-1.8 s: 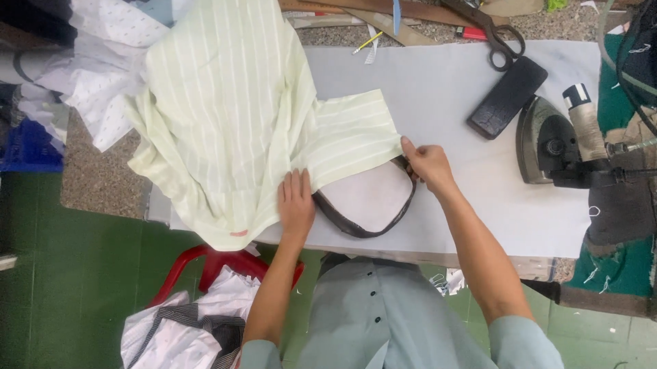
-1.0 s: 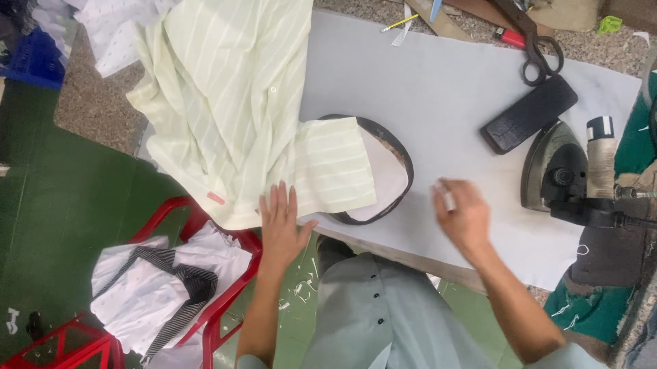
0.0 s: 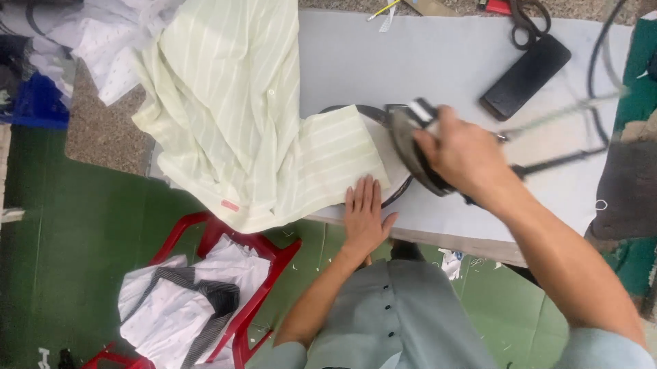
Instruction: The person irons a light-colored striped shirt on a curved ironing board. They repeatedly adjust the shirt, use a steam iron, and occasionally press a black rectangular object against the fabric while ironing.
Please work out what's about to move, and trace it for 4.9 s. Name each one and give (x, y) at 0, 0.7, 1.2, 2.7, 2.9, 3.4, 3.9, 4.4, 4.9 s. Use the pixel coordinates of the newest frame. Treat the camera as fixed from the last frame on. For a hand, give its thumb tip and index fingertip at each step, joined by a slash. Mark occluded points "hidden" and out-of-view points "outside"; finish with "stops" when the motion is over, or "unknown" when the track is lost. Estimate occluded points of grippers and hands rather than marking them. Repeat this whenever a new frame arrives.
pale green striped shirt: (236, 113) (236, 113) (236, 113) (236, 113) (236, 113) (236, 113) (236, 113) (243, 95) (243, 94)
steam iron: (429, 149) (357, 144) (360, 146) (357, 120) (375, 146) (426, 187) (529, 165) stops
left hand: (399, 211)/(379, 181) (407, 225)/(392, 199) (447, 226)/(437, 211) (406, 207)/(378, 181) (389, 220)/(363, 193) (403, 183)/(375, 152) (420, 186)/(406, 151) (328, 122)/(326, 111) (340, 114)/(335, 105)
right hand: (418, 136)/(443, 123) (333, 124)/(351, 122) (334, 119)/(353, 117) (331, 89)/(349, 89) (353, 119)/(375, 119) (420, 175)/(442, 170) (537, 147)/(565, 138) (413, 189)/(416, 176) (378, 188)/(391, 178)

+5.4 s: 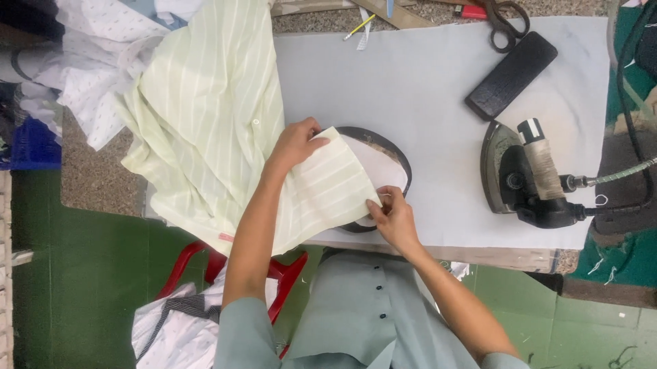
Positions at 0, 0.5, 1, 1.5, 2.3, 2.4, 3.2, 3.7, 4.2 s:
pale green striped shirt: (221, 133) (226, 130) (221, 146) (229, 134) (209, 131) (213, 136) (261, 172) stops
steam iron: (526, 176) (526, 176) (526, 176) (524, 172) (366, 164) (365, 159) (348, 151) (370, 128) (418, 140)
left hand: (329, 144)/(320, 136) (361, 141)/(348, 114) (370, 204)/(355, 174) (337, 128)/(333, 115) (308, 127)/(307, 125) (303, 131)/(302, 124) (389, 201)/(346, 207) (387, 202)/(345, 206) (395, 193)/(352, 182)
right hand: (369, 205)/(379, 194) (409, 206)/(417, 188) (378, 167)/(386, 139) (541, 203)/(556, 174) (336, 159)/(356, 153) (334, 150)/(355, 143) (329, 176)/(331, 150) (341, 126)/(353, 106) (390, 122)/(409, 112)

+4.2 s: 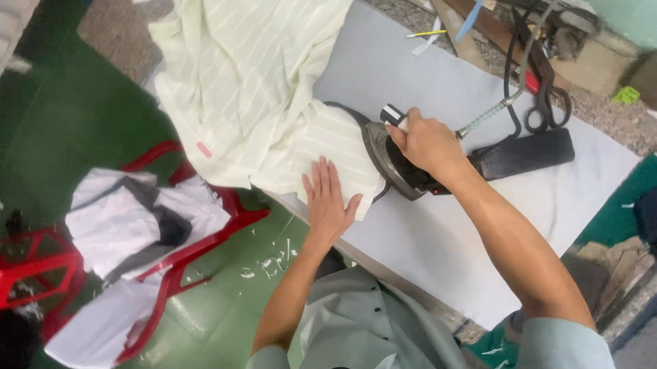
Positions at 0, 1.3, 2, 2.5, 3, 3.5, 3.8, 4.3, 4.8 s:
pale green striped shirt: (257, 82) (255, 64) (239, 59) (248, 56) (261, 55) stops
steam iron: (406, 159) (490, 243) (490, 243) (490, 243) (490, 243) (490, 243) (492, 242) (442, 233) (313, 134)
left hand: (361, 194)/(331, 163) (237, 184)/(221, 162) (318, 120)/(323, 105) (315, 122)/(313, 105) (340, 88)/(343, 71) (316, 190)/(333, 159) (360, 195)/(372, 158) (289, 165)/(291, 135) (290, 170)/(301, 117)
right hand: (390, 128)/(412, 131) (389, 222)/(407, 219) (352, 205)/(357, 214) (349, 208)/(354, 213) (404, 171)/(412, 170) (408, 200)/(426, 194) (514, 218)/(532, 227) (450, 205)/(480, 206) (317, 96)/(328, 108)

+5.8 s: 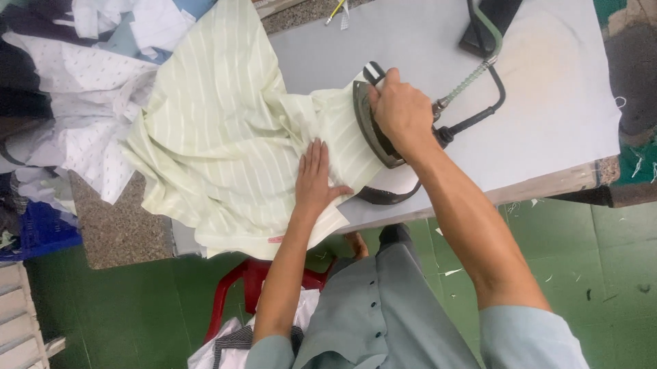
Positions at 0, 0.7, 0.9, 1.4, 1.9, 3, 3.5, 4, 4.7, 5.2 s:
pale green striped shirt: (236, 138) (236, 138) (236, 138) (250, 140) (252, 142) (253, 126) (252, 123) (227, 112) (260, 128) (256, 123)
steam iron: (388, 121) (476, 122) (526, 109) (562, 96) stops
left hand: (356, 193)/(325, 144) (405, 157)/(371, 119) (425, 155)/(404, 119) (327, 221)/(301, 208) (285, 245)/(286, 232) (265, 212)/(264, 223) (339, 199)/(319, 182) (232, 166)/(238, 177) (321, 200)/(329, 192) (381, 177)/(365, 150)
right hand: (370, 88)/(391, 92) (465, 84)/(484, 88) (517, 75)/(537, 85) (490, 91)/(507, 75) (422, 109)/(433, 105) (455, 64)/(465, 47) (455, 68)/(464, 55) (425, 7)/outside (450, 65)/(459, 51) (399, 132)/(394, 108)

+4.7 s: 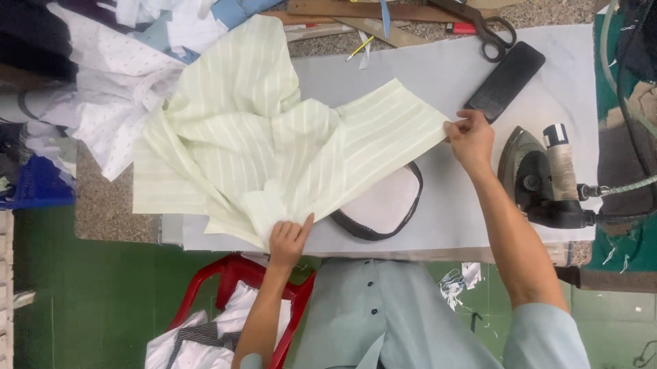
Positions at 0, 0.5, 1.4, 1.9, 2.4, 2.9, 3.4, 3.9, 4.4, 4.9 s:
pale green striped shirt: (262, 144) (259, 140) (259, 148) (259, 148) (259, 148) (259, 148) (259, 148) (273, 158) (277, 154) (273, 144)
steam iron: (541, 179) (541, 179) (540, 185) (391, 200) (375, 183) (405, 185) (533, 167) (557, 160) stops
rounded white pressing pad with black rim: (374, 193) (374, 193) (374, 193) (374, 193) (374, 193) (374, 193) (374, 193) (376, 191) (392, 196) (396, 198)
left hand: (303, 223)/(312, 217) (361, 215)/(352, 188) (403, 196)/(385, 161) (356, 209)/(336, 180) (356, 212)/(333, 183) (360, 208)/(336, 182) (423, 191)/(395, 169) (357, 214)/(332, 227) (393, 218)/(375, 236) (330, 217)/(328, 204)
right hand: (447, 126)/(458, 115) (385, 180)/(384, 157) (535, 164)/(550, 154) (382, 187)/(401, 177) (358, 161)/(375, 165) (388, 177)/(408, 173) (524, 159)/(543, 151) (446, 157)/(444, 134) (433, 142)/(424, 136) (460, 142)/(454, 134)

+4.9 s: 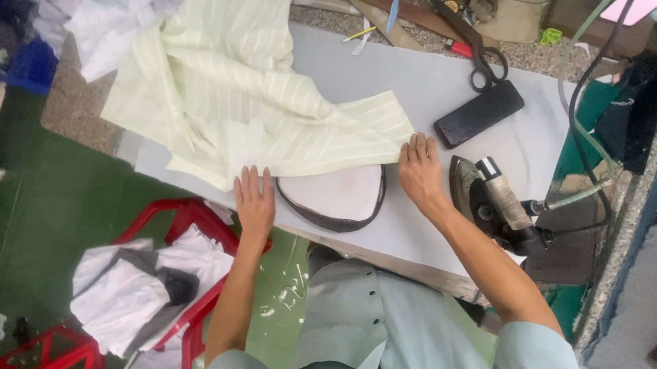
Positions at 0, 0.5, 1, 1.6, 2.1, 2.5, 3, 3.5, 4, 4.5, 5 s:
steam iron: (493, 203) (493, 203) (493, 203) (487, 202) (495, 202) (366, 172) (324, 169) (336, 172) (449, 215) (464, 211) (462, 216)
left hand: (266, 184)/(266, 170) (272, 190)/(280, 180) (325, 197)/(323, 171) (375, 193)/(365, 158) (332, 204)/(326, 174) (303, 191)/(290, 169) (284, 204)/(260, 184) (296, 207)/(265, 178) (320, 200)/(309, 167) (265, 194)/(261, 178) (216, 177)/(205, 168)
right hand: (408, 155)/(406, 145) (415, 143)/(415, 131) (364, 170)/(367, 150) (506, 237)/(515, 209) (488, 186)/(510, 190) (335, 173)/(352, 156) (289, 179)/(304, 162) (302, 175)/(319, 162) (446, 187)/(471, 205) (444, 237)/(467, 208) (384, 137)/(376, 132)

